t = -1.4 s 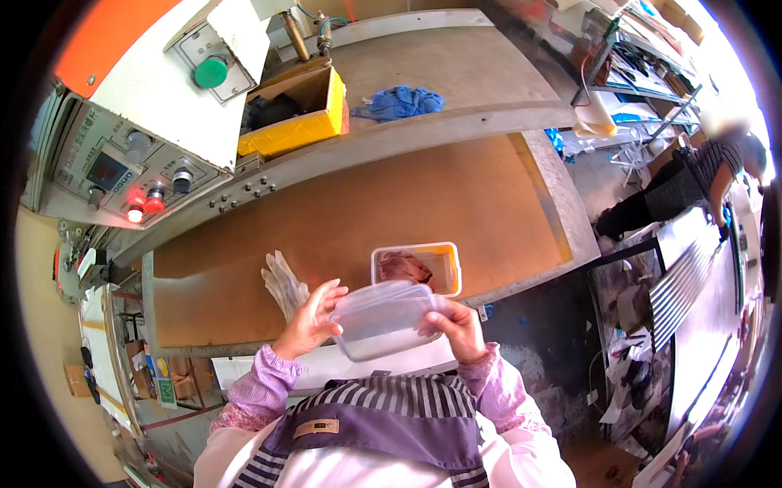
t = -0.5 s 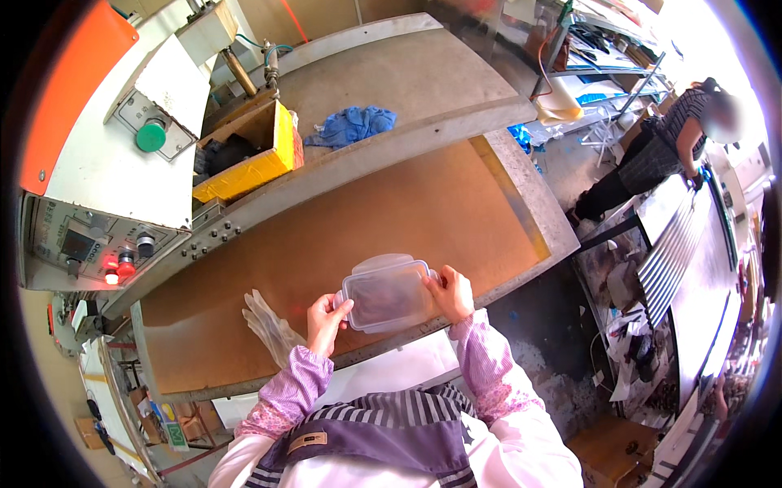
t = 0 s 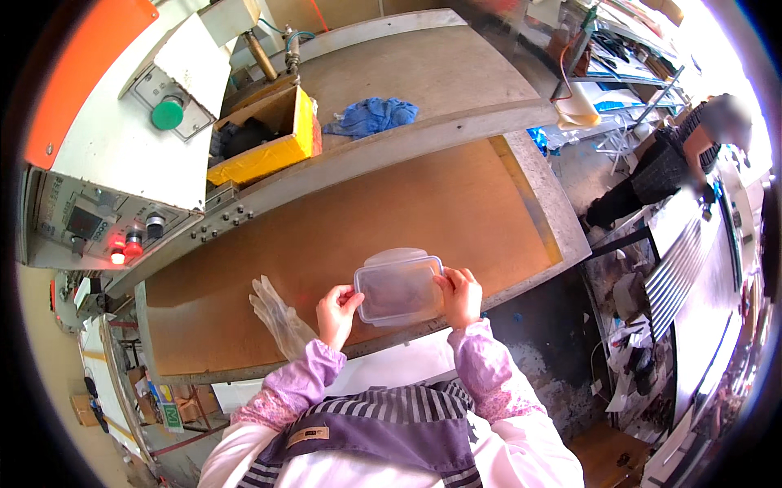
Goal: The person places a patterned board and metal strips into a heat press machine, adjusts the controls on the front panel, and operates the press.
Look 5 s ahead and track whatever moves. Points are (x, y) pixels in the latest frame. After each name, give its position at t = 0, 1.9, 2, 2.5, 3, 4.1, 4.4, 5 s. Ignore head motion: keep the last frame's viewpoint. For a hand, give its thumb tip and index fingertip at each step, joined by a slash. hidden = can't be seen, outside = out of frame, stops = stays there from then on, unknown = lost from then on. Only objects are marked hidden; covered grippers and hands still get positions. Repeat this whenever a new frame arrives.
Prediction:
clear plastic container lid: (398, 287) (362, 111) stops
plastic container with yellow tape: (400, 292) (366, 120) stops
translucent white glove: (280, 317) (313, 243) (295, 112) (279, 116) (265, 119) stops
left hand: (361, 295)/(354, 290) (286, 248)/(295, 246) (286, 143)/(287, 126) (286, 143)/(280, 125) (286, 322)/(272, 309) (285, 307)/(274, 293) (331, 316)/(324, 297) (390, 266)/(377, 249)
right hand: (438, 279)/(446, 271) (462, 263)/(462, 250) (466, 268)/(467, 254) (454, 269)/(457, 256) (455, 268)/(458, 257) (436, 419)/(445, 411) (446, 429)/(454, 423) (480, 454)/(479, 455)

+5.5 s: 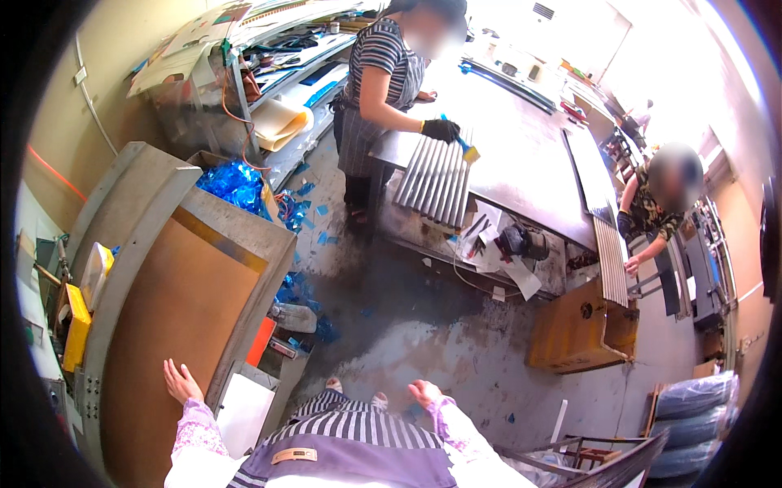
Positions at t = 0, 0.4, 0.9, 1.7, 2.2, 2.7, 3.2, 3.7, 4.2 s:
green air blow gun with orange hose: (226, 49) (226, 49) (226, 49) (226, 49) (229, 51) (199, 115) (225, 195) (221, 208) (219, 237)
left hand: (181, 366)/(169, 359) (183, 372)/(171, 364) (190, 369)/(175, 360) (188, 341)/(172, 345) (182, 332)/(167, 334) (187, 335)/(171, 337) (182, 332)/(168, 344) (179, 329)/(168, 344) (176, 330)/(167, 338)
right hand: (407, 387)/(413, 386) (380, 368)/(383, 362) (303, 319)/(300, 313) (213, 132)/(211, 125) (225, 67)/(228, 65) (219, 141)/(210, 141) (246, 208)/(244, 199) (242, 213)/(240, 205) (243, 245)/(239, 236)

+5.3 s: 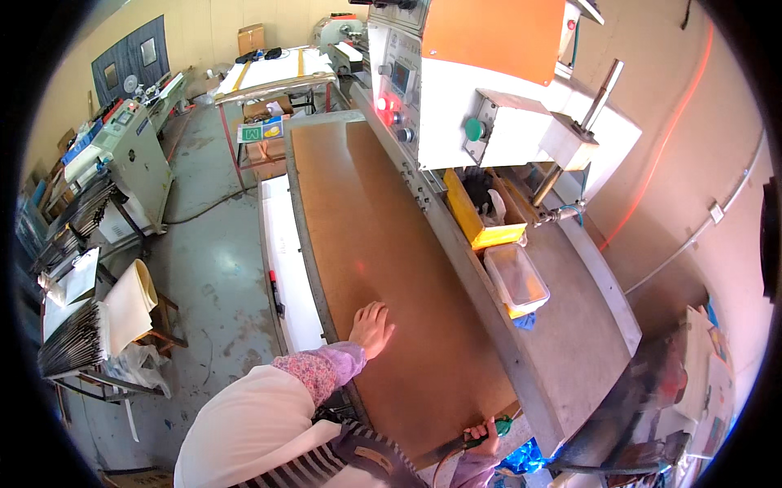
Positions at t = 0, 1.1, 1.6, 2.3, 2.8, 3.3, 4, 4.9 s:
green air blow gun with orange hose: (499, 427) (476, 442) (462, 458) (536, 471) (547, 467) (648, 473) (684, 446) (670, 453)
left hand: (393, 325)/(386, 308) (394, 324)/(387, 305) (393, 327)/(387, 308) (447, 341)/(448, 322) (438, 331)/(438, 311) (437, 327)/(438, 309) (441, 334)/(438, 314) (452, 349)/(456, 324)
right hand: (494, 419)/(489, 425) (464, 443)/(478, 442) (451, 459)/(465, 456) (491, 466)/(489, 469) (495, 461)/(489, 462) (630, 461)/(625, 466) (675, 438)/(672, 446) (394, 424)/(408, 417)

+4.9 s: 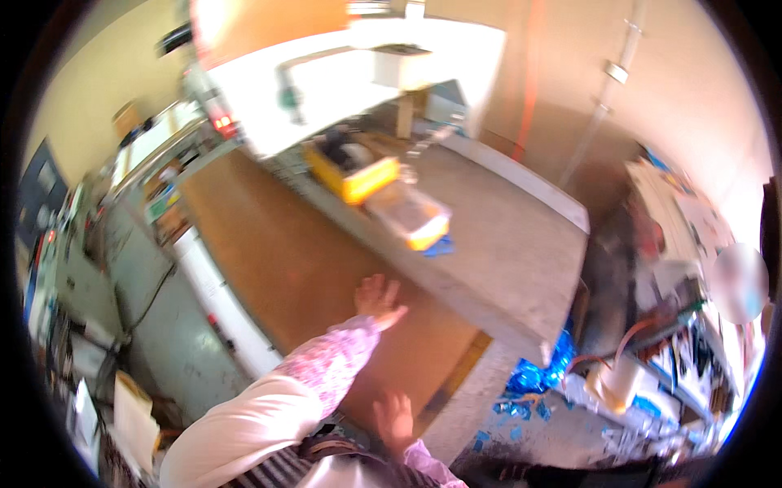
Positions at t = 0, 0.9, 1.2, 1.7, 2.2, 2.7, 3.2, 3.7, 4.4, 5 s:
left hand: (404, 309)/(397, 285) (233, 366)/(243, 356) (215, 322)/(227, 319) (231, 238)/(237, 219) (229, 236)/(234, 219) (230, 212)/(235, 205) (259, 140)/(265, 127) (273, 145)/(278, 136) (273, 145)/(278, 136) (266, 144)/(275, 130)
right hand: (383, 403)/(392, 391) (415, 407)/(425, 392) (419, 397)/(432, 389) (260, 295)/(278, 283) (258, 296)/(278, 283) (256, 291)/(277, 280) (255, 291)/(275, 280) (211, 125)/(219, 100) (201, 50)/(203, 31) (208, 27)/(201, 0)

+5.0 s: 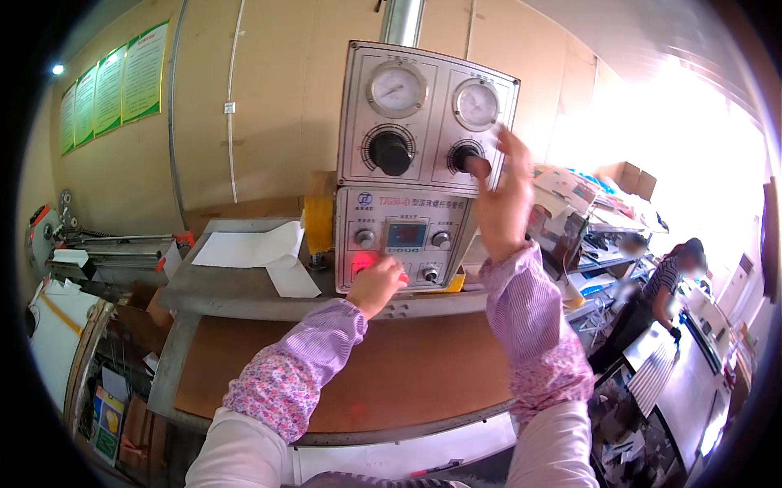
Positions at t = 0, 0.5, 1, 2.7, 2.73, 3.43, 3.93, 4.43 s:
black pressure regulator knob: (390, 152) (390, 152) (390, 152) (390, 152) (390, 152) (390, 152) (401, 153) (375, 121)
left hand: (404, 287)/(402, 270) (407, 286)/(405, 274) (405, 284)/(402, 272) (420, 285)/(416, 270) (412, 286)/(408, 271) (408, 285)/(403, 272) (410, 285)/(406, 275) (367, 397)/(366, 371)
right hand: (480, 162)/(501, 131) (465, 234)/(468, 231) (464, 234)/(463, 232) (480, 228)/(482, 223) (476, 228)/(474, 224) (453, 205)/(466, 183) (388, 158)/(417, 148) (409, 392)/(422, 365)

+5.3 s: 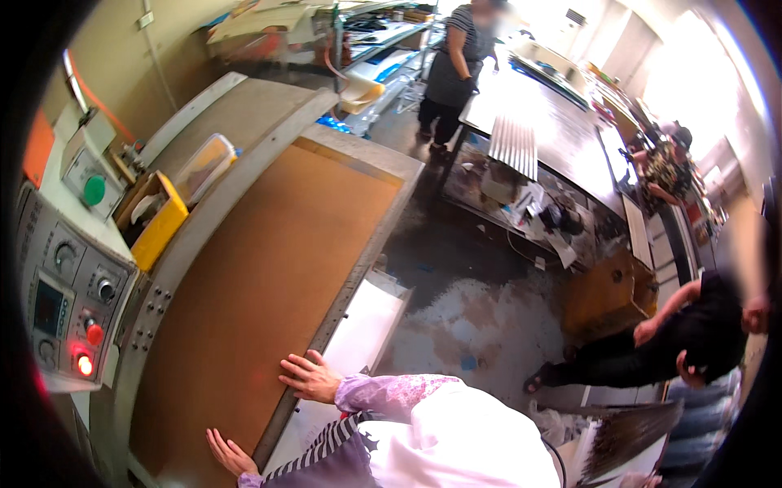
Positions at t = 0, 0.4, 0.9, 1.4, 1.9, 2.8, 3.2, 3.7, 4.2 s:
left hand: (226, 441)/(214, 429) (231, 447)/(218, 435) (234, 430)/(219, 425) (233, 427)/(212, 422) (237, 431)/(220, 428) (224, 433)/(213, 429) (288, 403)/(285, 389) (447, 467)/(456, 459) (505, 464)/(511, 451)
right hand: (299, 394)/(283, 374) (297, 364)/(281, 348) (296, 352)/(283, 337) (288, 355)/(275, 340) (294, 355)/(282, 338) (392, 397)/(392, 383) (454, 470)/(460, 466) outside outside

